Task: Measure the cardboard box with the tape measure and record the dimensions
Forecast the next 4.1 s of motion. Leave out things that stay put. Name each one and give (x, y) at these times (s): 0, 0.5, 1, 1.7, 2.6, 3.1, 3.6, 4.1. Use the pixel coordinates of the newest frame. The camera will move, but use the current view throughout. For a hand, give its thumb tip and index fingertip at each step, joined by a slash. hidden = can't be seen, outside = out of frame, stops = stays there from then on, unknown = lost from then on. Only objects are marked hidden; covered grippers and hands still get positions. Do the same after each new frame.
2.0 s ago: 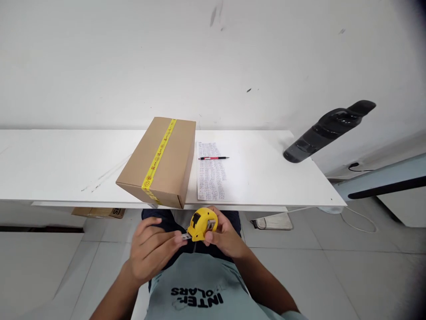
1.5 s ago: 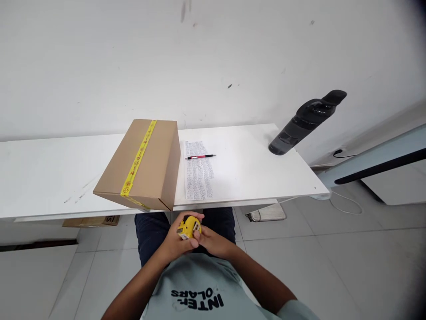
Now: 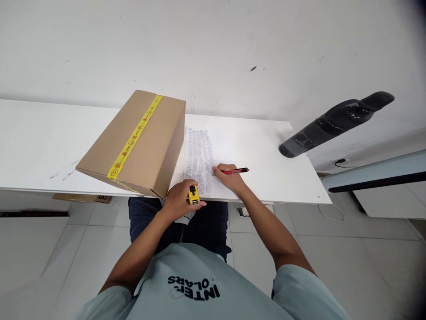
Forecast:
yellow tape measure: (193, 195) (193, 194) (193, 193) (193, 194) (192, 194) (193, 209) (191, 238) (187, 194)
red and black pen: (232, 172) (233, 171) (234, 171) (235, 170) (231, 177) (199, 158) (165, 182) (165, 182)
left hand: (204, 204)/(197, 184) (203, 202)/(197, 184) (203, 202)/(197, 184) (204, 202)/(197, 184) (204, 206)/(195, 183) (200, 214)/(200, 199) (192, 265)/(199, 232) outside
right hand: (212, 167)/(222, 176) (213, 167)/(224, 176) (215, 166)/(226, 176) (214, 165)/(222, 175) (215, 165)/(216, 174) (214, 165)/(214, 156) (191, 245)/(183, 218) (182, 198)/(201, 176)

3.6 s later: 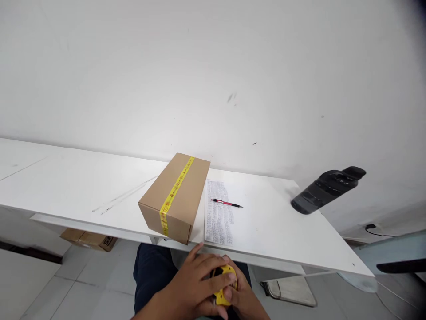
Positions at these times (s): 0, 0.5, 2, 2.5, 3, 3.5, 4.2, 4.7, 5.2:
cardboard box with yellow tape: (176, 196) (176, 196) (176, 196) (176, 196) (176, 196) (176, 196) (154, 205) (173, 197) (173, 197)
yellow tape measure: (224, 284) (228, 226) (214, 215) (220, 214) (221, 214) (238, 251) (248, 245) (230, 263) (237, 242)
left hand: outside/(234, 274) (97, 206)/(97, 204) (146, 210)/(146, 195) (150, 212)/(149, 196) (144, 213)/(144, 205) (234, 279)/(219, 230) (108, 219)/(113, 203) (201, 276)/(205, 268) (117, 221)/(107, 221)
right hand: (226, 291)/(212, 262) (221, 231)/(234, 215) (210, 225)/(220, 201) (217, 225)/(221, 201) (219, 227)/(225, 202) (245, 262)/(241, 233) (249, 251)/(243, 239) (237, 279)/(223, 241) (237, 252)/(245, 223)

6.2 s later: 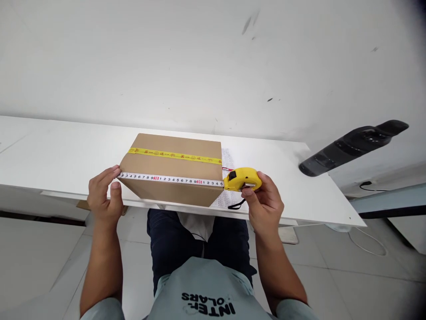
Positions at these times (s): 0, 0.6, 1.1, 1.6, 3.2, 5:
yellow tape measure: (242, 180) (243, 182) (243, 182) (238, 213) (203, 237) (229, 223)
left hand: (119, 184)/(119, 172) (116, 174)/(114, 167) (120, 176)/(117, 169) (160, 226)/(155, 230) (166, 248)/(153, 234) (182, 228)/(188, 235)
right hand: (242, 190)/(254, 175) (242, 192)/(256, 176) (242, 192)/(257, 176) (242, 218)/(238, 194) (213, 250)/(208, 219) (239, 220)/(236, 201)

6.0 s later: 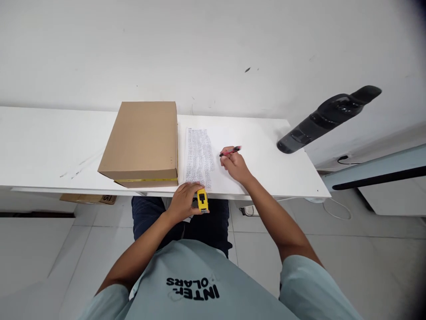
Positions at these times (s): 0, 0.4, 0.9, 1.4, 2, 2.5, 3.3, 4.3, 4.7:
yellow tape measure: (202, 201) (202, 201) (203, 202) (204, 200) (204, 202) (204, 201) (204, 202) (176, 221) (165, 213)
red and black pen: (230, 151) (232, 170) (232, 170) (233, 170) (234, 170) (234, 169) (234, 168) (184, 158) (184, 158)
left hand: (208, 214)/(204, 188) (208, 212)/(204, 188) (209, 210)/(204, 188) (210, 212)/(204, 188) (211, 213)/(205, 189) (211, 213)/(204, 188) (210, 214)/(205, 188) (187, 230)/(173, 204) (132, 234)/(137, 233)
right hand: (219, 156)/(216, 158) (215, 160)/(217, 171) (213, 164)/(220, 174) (214, 164)/(222, 174) (215, 164)/(223, 174) (215, 163)/(221, 174) (217, 163)/(223, 173) (185, 213)/(176, 201) (161, 224)/(169, 206)

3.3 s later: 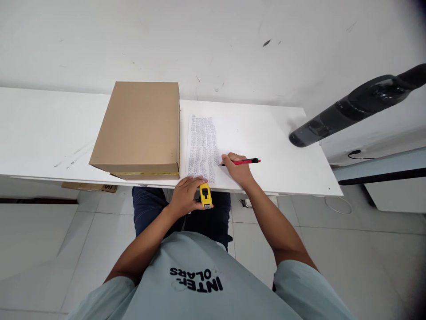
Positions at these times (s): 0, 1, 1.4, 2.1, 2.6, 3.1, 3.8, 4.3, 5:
cardboard box with yellow tape: (140, 130) (140, 130) (140, 130) (140, 130) (140, 130) (140, 130) (131, 140) (112, 156) (115, 153)
yellow tape measure: (206, 196) (176, 220) (163, 212) (196, 149) (193, 153) (183, 204) (224, 187) (235, 179) (162, 219)
red and black pen: (242, 162) (186, 152) stops
left hand: (211, 208)/(207, 182) (187, 229)/(172, 203) (126, 234)/(131, 234) (77, 164)/(82, 151) (91, 176)/(90, 151) (127, 226)/(130, 228) (166, 171)/(158, 159) (50, 186)/(48, 170) (124, 236)/(127, 245)
right hand: (222, 156)/(228, 167) (186, 214)/(175, 197) (159, 225)/(168, 204) (187, 159)/(207, 128) (184, 160)/(201, 130) (187, 208)/(191, 190) (224, 186)/(225, 181) (228, 176)/(235, 178) (149, 239)/(165, 208)

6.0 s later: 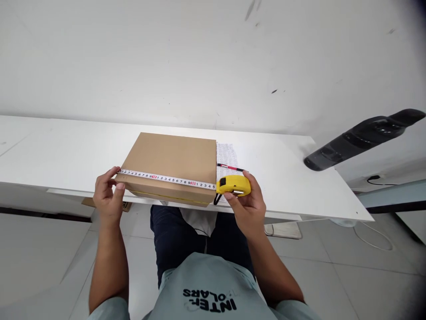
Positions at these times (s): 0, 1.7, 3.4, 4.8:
cardboard box with yellow tape: (170, 169) (160, 166) (197, 176) (197, 176)
yellow tape measure: (234, 185) (206, 224) (298, 212) (246, 161)
left hand: (125, 182)/(116, 168) (126, 177)/(113, 171) (105, 208)/(94, 198) (171, 182)/(163, 168)
right hand: (224, 194)/(239, 173) (200, 231)/(197, 204) (287, 224)/(304, 197) (241, 169)/(251, 148)

